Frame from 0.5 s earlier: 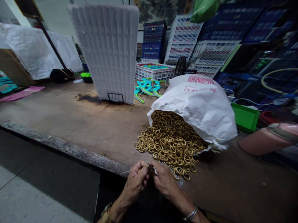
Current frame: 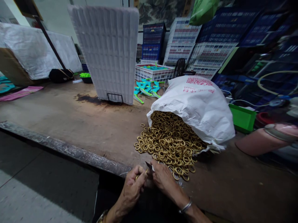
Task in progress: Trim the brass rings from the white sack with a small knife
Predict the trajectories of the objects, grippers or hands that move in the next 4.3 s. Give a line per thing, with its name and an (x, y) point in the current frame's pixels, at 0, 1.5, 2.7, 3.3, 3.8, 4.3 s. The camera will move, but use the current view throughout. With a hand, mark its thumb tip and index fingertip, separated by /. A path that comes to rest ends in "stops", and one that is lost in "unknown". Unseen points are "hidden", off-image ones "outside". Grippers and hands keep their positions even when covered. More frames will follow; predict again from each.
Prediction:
small knife: (150, 167) (160, 162) (159, 161) (152, 171) (147, 157) (145, 158)
bunch of brass rings: (141, 175) (147, 166) (145, 169) (141, 171) (136, 181) (133, 177)
left hand: (147, 172)/(144, 179) (151, 164)/(152, 166) (148, 167)/(147, 172) (147, 168)/(145, 175) (138, 165)/(141, 172) (136, 164)/(138, 167)
right hand: (156, 172)/(150, 167) (151, 164)/(154, 169) (151, 161)/(152, 168) (157, 175)/(150, 170) (152, 161)/(150, 156) (153, 161)/(150, 157)

